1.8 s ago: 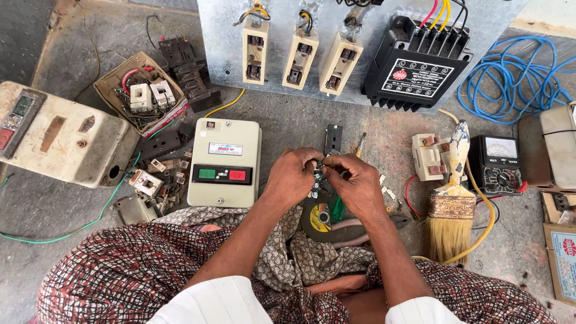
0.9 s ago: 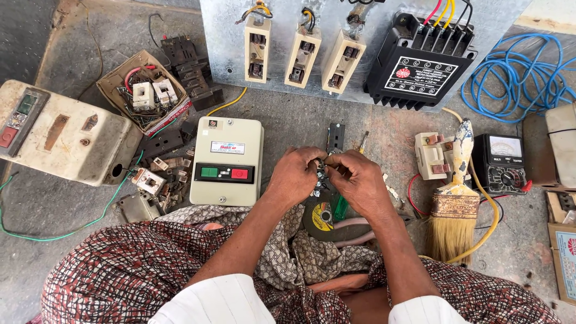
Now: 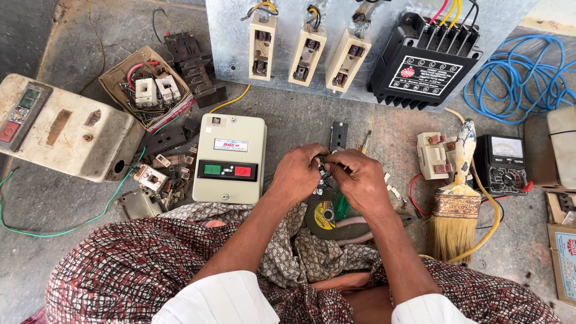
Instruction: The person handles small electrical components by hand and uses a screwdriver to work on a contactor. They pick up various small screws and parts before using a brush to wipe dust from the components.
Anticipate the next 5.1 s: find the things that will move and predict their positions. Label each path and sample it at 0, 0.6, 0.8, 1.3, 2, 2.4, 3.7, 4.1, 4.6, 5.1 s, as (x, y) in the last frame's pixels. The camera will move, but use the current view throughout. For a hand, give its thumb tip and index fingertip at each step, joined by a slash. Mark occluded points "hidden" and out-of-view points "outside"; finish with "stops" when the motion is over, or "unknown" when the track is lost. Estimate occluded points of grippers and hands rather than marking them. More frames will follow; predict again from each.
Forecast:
left hand: (315, 160)/(326, 151) (314, 165)/(321, 163) (318, 169)/(316, 166) (313, 165)/(317, 151) (314, 165)/(316, 150) (314, 164)/(318, 148) (316, 164)/(318, 153) (318, 165)/(319, 152) (312, 153)/(320, 144) (307, 133)/(314, 144)

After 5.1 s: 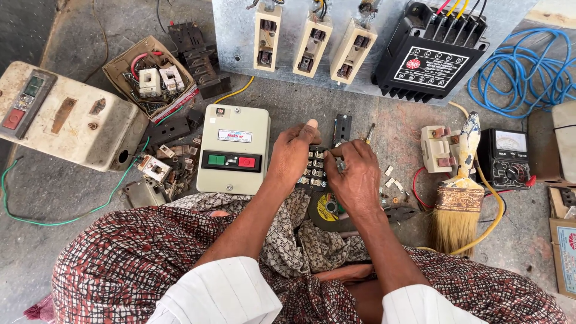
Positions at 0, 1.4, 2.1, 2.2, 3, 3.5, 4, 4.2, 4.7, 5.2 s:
black plastic contact carrier: (342, 129) (342, 129) (342, 129) (342, 129) (342, 129) (343, 143) (331, 201) (333, 198) (336, 200) (341, 200)
small metal contact piece: hidden hidden hidden hidden hidden hidden (353, 219) (353, 222) (391, 192) (370, 187)
left hand: (311, 125)/(318, 137) (311, 119)/(319, 138) (326, 132)/(317, 128) (325, 178)/(322, 142) (322, 199)/(322, 141) (329, 160)/(318, 152) (337, 190)/(337, 192) (342, 191)/(329, 179) (341, 200)/(338, 187) (346, 215)/(342, 185)
right hand: (329, 155)/(336, 157) (329, 155)/(336, 155) (346, 149)/(348, 149) (365, 148)/(364, 146) (336, 145)/(359, 134) (346, 170)/(353, 154) (346, 230)/(351, 211) (351, 229)/(351, 217) (391, 194)/(390, 193) (373, 187)/(383, 180)

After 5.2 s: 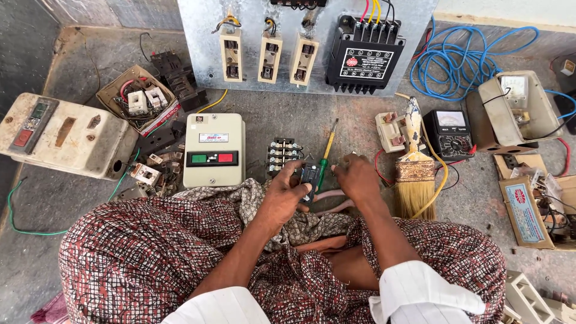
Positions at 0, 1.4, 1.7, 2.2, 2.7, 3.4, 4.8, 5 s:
black plastic contact carrier: (308, 180) (303, 179) (301, 177) (303, 173) (309, 173) (289, 178) (231, 162) (233, 158)
wide paintbrush with worn handle: (415, 158) (415, 158) (415, 158) (415, 158) (415, 158) (407, 154) (297, 162) (353, 136)
left hand: (309, 187)/(305, 164) (303, 191)/(299, 164) (300, 191)/(296, 160) (307, 181)/(301, 160) (321, 180)/(308, 164) (281, 159)/(303, 159) (223, 151)/(233, 140) (219, 143)/(235, 136)
right hand: (336, 166)/(344, 160) (315, 176)/(315, 167) (315, 176)/(314, 170) (342, 163)/(344, 160) (372, 156)/(369, 151) (401, 156)/(436, 139) (281, 173)/(300, 142) (325, 138)/(353, 120)

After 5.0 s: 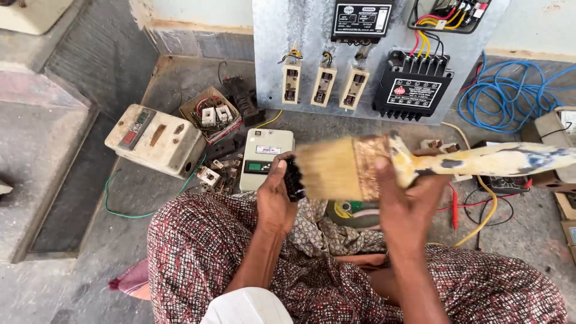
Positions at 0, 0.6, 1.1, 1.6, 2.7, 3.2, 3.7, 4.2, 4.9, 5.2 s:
black plastic contact carrier: (292, 178) (289, 178) (295, 183) hidden hidden (280, 180) (285, 188) (290, 186) (294, 199) (293, 194)
wide paintbrush with worn handle: (409, 167) (368, 181) (409, 165) (370, 177) (358, 175) (352, 184) (363, 193) (394, 186) (388, 170) (415, 176)
left hand: (283, 164)/(296, 159) (274, 161)/(290, 156) (280, 167)/(294, 163) (273, 173)/(287, 164) (267, 171)/(285, 173) (270, 173)/(282, 167) (272, 165)/(285, 167) (278, 164)/(287, 163) (287, 175)/(303, 170) (289, 164)/(299, 177)
right hand: (383, 166)/(409, 151) (348, 193)/(375, 173) (380, 167)/(415, 153) (345, 180)/(365, 164) (336, 182)/(361, 162) (342, 195)/(365, 168) (350, 198)/(382, 163) (372, 189)/(402, 168) (362, 164)/(423, 149) (393, 172)/(435, 164)

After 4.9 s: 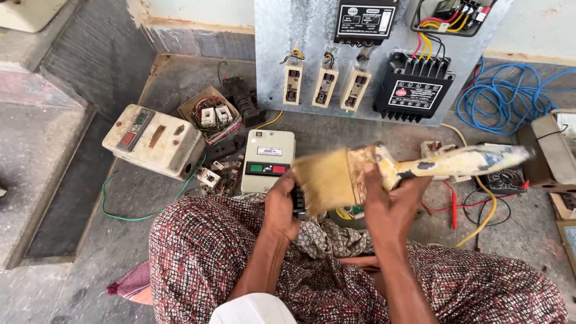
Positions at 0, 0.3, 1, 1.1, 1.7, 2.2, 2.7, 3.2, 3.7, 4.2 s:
black plastic contact carrier: (298, 198) (299, 194) (297, 188) (295, 185) (296, 192) (295, 188) (292, 185) (283, 179) (277, 177) (275, 171)
wide paintbrush with worn handle: (396, 171) (423, 177) (400, 177) (414, 178) (396, 168) (418, 157) (410, 158) (409, 172) (391, 185) (378, 174)
left hand: (292, 175)/(308, 170) (296, 163)/(304, 177) (277, 164)/(299, 166) (274, 159)/(300, 163) (285, 164)/(295, 168) (283, 164)/(296, 168) (276, 162)/(289, 161) (265, 165)/(275, 159) (268, 169)/(265, 160) (275, 169)/(276, 161)
right hand: (369, 165)/(430, 151) (400, 173)/(441, 166) (377, 181)/(415, 162) (384, 175)/(421, 168) (359, 165)/(380, 162) (386, 147)/(434, 141) (385, 154)/(417, 142) (386, 172)/(427, 154) (363, 183)/(394, 176) (349, 170)/(379, 162)

